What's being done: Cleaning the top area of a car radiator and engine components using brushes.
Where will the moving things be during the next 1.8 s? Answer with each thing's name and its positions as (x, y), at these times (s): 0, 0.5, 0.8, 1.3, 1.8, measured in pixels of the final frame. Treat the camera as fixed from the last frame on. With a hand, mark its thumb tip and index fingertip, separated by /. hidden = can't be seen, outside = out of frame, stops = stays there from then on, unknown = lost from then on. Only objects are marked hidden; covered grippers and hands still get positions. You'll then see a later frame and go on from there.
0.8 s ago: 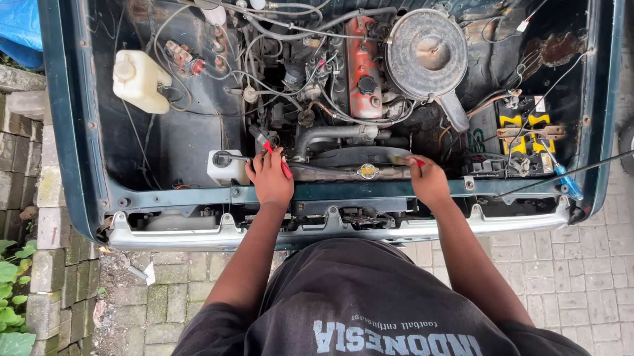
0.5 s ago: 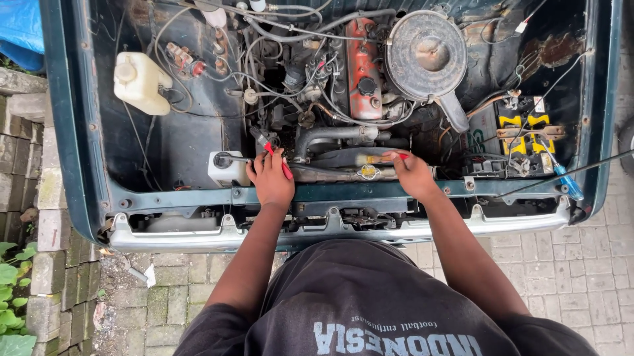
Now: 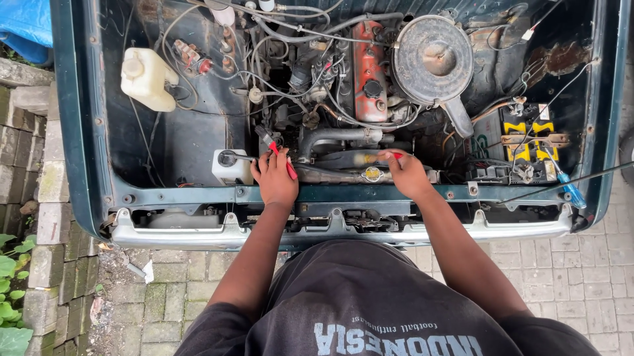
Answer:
red-handled brush with pale bristles: (378, 157) (366, 151) (350, 160) (396, 160) (411, 169)
right hand: (390, 156)/(384, 157) (367, 157)/(362, 153) (352, 159)/(350, 157) (408, 161)/(401, 159) (420, 175)/(411, 169)

